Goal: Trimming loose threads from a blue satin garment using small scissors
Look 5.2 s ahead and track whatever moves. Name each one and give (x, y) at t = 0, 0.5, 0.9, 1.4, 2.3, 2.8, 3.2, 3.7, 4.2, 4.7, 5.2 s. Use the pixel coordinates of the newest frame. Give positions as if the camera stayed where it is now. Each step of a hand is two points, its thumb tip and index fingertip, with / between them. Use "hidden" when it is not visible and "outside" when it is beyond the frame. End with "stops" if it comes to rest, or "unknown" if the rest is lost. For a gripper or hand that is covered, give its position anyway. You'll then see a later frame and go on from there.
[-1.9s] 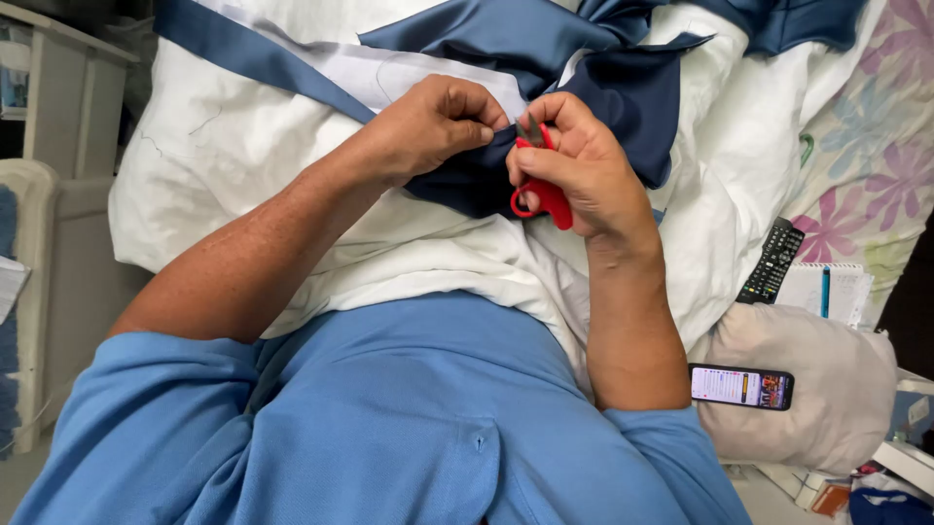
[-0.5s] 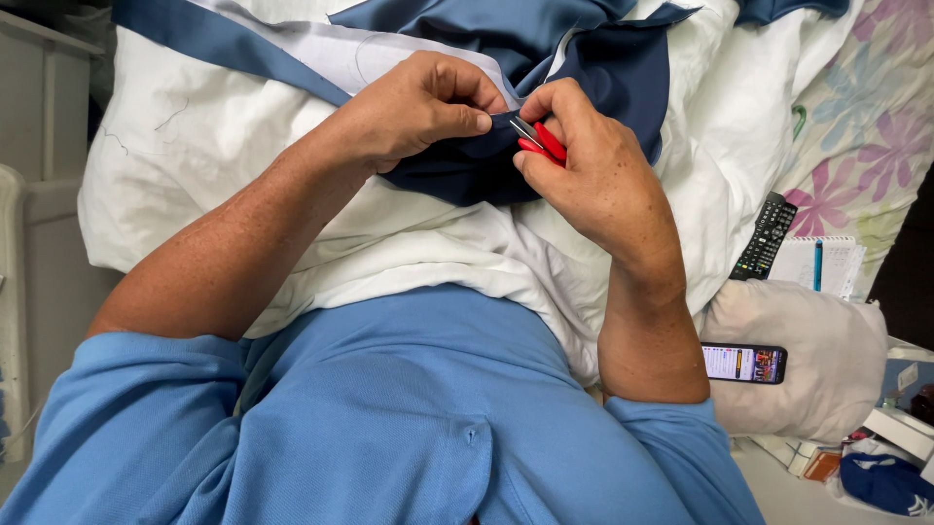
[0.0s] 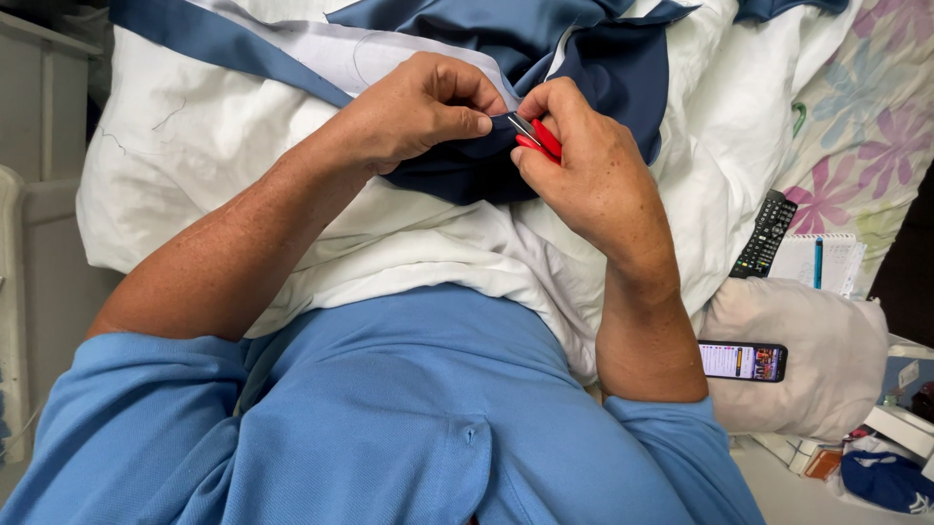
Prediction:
left hand: (487, 126)/(500, 122) (486, 127)/(499, 126) (485, 127)/(500, 125) (489, 128)/(502, 130) (480, 126)/(498, 125) (471, 126)/(502, 117) (480, 124)/(498, 120) (479, 122)/(489, 102) (459, 100)/(482, 97) (460, 95)/(474, 101) (463, 82)/(482, 90)
right hand: (525, 152)/(528, 122) (527, 158)/(527, 131) (529, 155)/(530, 127) (516, 151)/(524, 130) (515, 135)/(523, 106) (533, 144)/(533, 125) (520, 135)/(526, 126) (518, 122)/(513, 103) (518, 124)/(521, 114) stops

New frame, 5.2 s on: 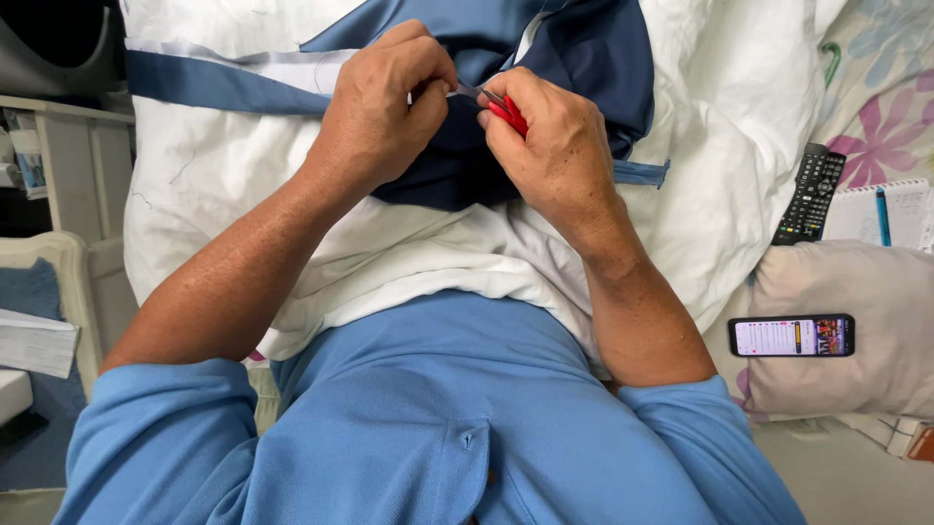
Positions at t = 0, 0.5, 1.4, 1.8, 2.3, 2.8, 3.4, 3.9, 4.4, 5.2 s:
small red-handled scissors: (506, 114) (511, 113) (511, 114) (516, 112) (522, 124) (529, 119) (539, 106) (542, 103) (544, 93) (475, 138)
blue satin garment: (501, 41) (504, 42) (510, 43) (517, 43) (516, 58) (517, 56) (500, 79) (495, 90) (494, 92) (483, 71)
left hand: (431, 86)/(449, 91) (426, 86)/(445, 90) (445, 91)/(459, 92) (412, 44)/(416, 55) (328, 8)/(329, 12) (412, 71)/(427, 65) (438, 127)/(444, 118) (427, 123)/(433, 114) (424, 120)/(430, 119) (427, 122)/(442, 121)
right hand: (492, 115)/(490, 105) (495, 114)/(497, 109) (499, 114)/(500, 105) (504, 113)/(504, 102) (511, 124)/(517, 120) (510, 117)/(509, 106) (512, 105)/(509, 101) (516, 101)/(510, 97) (519, 94)/(513, 94) (463, 147)/(471, 144)

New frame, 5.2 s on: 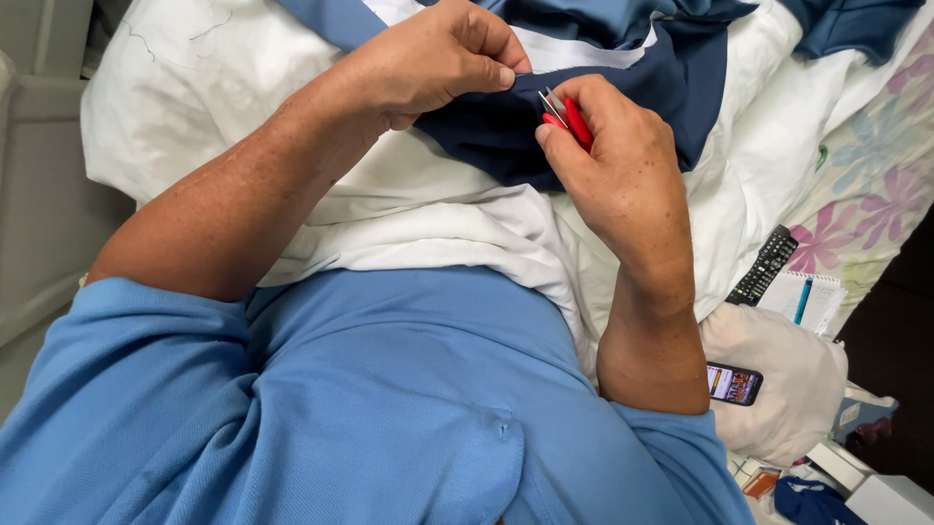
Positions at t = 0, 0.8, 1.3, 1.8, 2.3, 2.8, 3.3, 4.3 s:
right hand: (551, 126)/(558, 125) (550, 128)/(562, 136) (548, 127)/(560, 127) (546, 125)/(557, 123) (541, 120)/(546, 112) (537, 120)/(555, 98) stops

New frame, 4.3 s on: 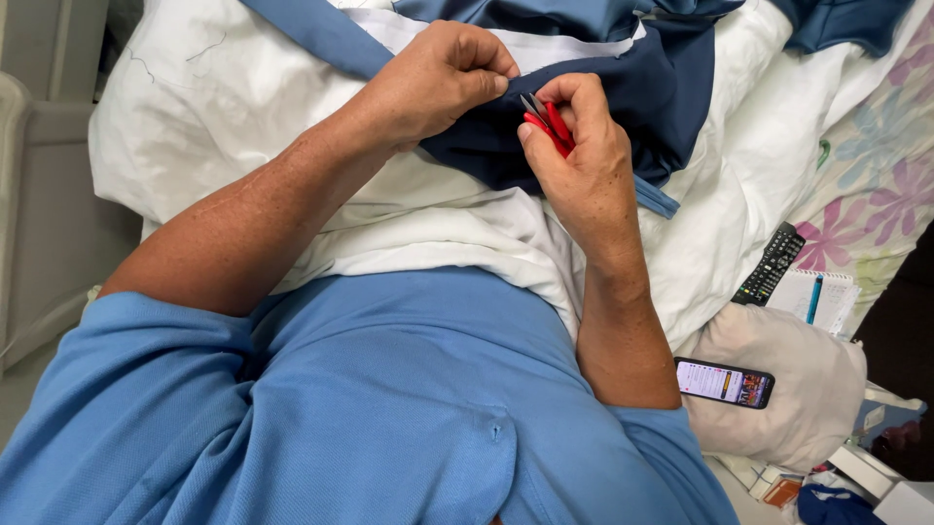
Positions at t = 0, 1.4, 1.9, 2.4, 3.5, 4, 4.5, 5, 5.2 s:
small red-handled scissors: (549, 127) (548, 125) (541, 139) (542, 135) (550, 128) (544, 126) (573, 114) (569, 127) (567, 128)
left hand: (499, 84)/(513, 96) (498, 89)/(514, 103) (502, 89)/(512, 100) (508, 84)/(504, 101) (514, 86)/(508, 103) (515, 92)/(510, 109) (512, 88)/(510, 107) (518, 89)/(513, 104) (522, 88)/(515, 103)
right hand: (528, 130)/(543, 108) (529, 129)/(541, 104) (526, 128)/(542, 103) (526, 126)/(542, 107) (531, 131)/(540, 110) (529, 127)/(547, 102) (554, 116)/(556, 88) (541, 124)/(549, 109) (543, 130)/(542, 118)

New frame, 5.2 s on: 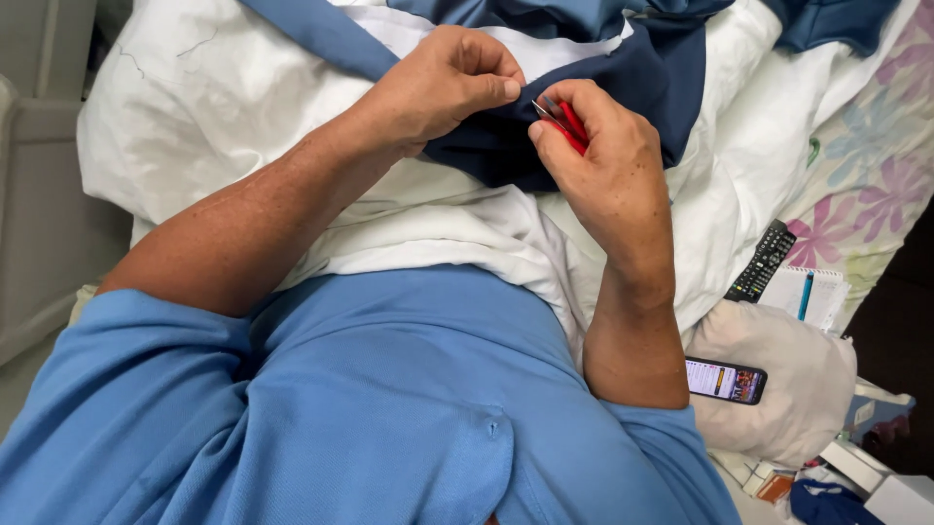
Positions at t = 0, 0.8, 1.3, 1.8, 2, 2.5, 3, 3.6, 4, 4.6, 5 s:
small red-handled scissors: (565, 127) (561, 127) (559, 128) (558, 130) (559, 131) (557, 129) (554, 136) (554, 126) (552, 148) (596, 128) (581, 132)
blue satin garment: (581, 55) (592, 58) (593, 59) (592, 60) (592, 61) (592, 61) (588, 52) (590, 44) (591, 41) (603, 52) (602, 53)
left hand: (520, 87)/(513, 102) (525, 92)/(514, 111) (524, 93)/(516, 112) (521, 96)/(515, 111) (520, 94)/(516, 111) (523, 97)/(518, 111) (522, 90)/(510, 108) (507, 113)/(511, 112) (502, 113)/(508, 110) (526, 119)/(529, 109) (523, 115)/(534, 111)
right hand: (541, 128)/(541, 117) (545, 130)/(551, 123) (547, 131)/(554, 126) (546, 132)/(549, 121) (546, 134)/(550, 120) (545, 130)/(550, 122) (533, 127)/(550, 110) (529, 119)/(548, 92) (535, 114)/(553, 86) (573, 126)/(576, 105) (565, 134)/(566, 121)

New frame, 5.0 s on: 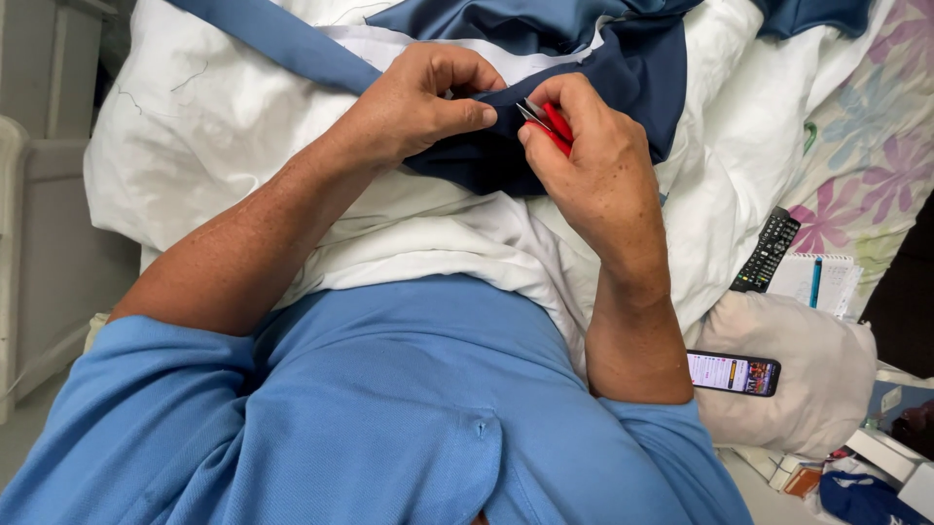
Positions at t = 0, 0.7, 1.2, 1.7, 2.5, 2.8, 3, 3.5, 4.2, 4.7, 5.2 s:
small red-handled scissors: (549, 127) (548, 127) (548, 127) (547, 124) (534, 121) (550, 142) (526, 136) (557, 169) outside (619, 25) (588, 117)
blue satin garment: (562, 48) (563, 49) (563, 49) (561, 48) (576, 56) (564, 62) (561, 56) (552, 40) (512, 16) (563, 84) (539, 96)
left hand: (494, 116)/(505, 111) (495, 118)/(504, 111) (492, 118)/(506, 113) (496, 120)/(507, 111) (490, 127)/(508, 111) (482, 116)/(503, 71) (482, 114)/(498, 67) (486, 104)/(487, 61) (458, 99)/(507, 71) (456, 103)/(488, 85) (485, 114)/(487, 104)
right hand: (533, 130)/(533, 118) (532, 131)/(537, 117) (531, 129)/(538, 119) (527, 127)/(533, 108) (531, 131)/(534, 63) (529, 115)/(526, 117) (511, 110)/(507, 96) (531, 89)/(529, 108) outside (576, 30)/(568, 35) (567, 121)/(561, 88)

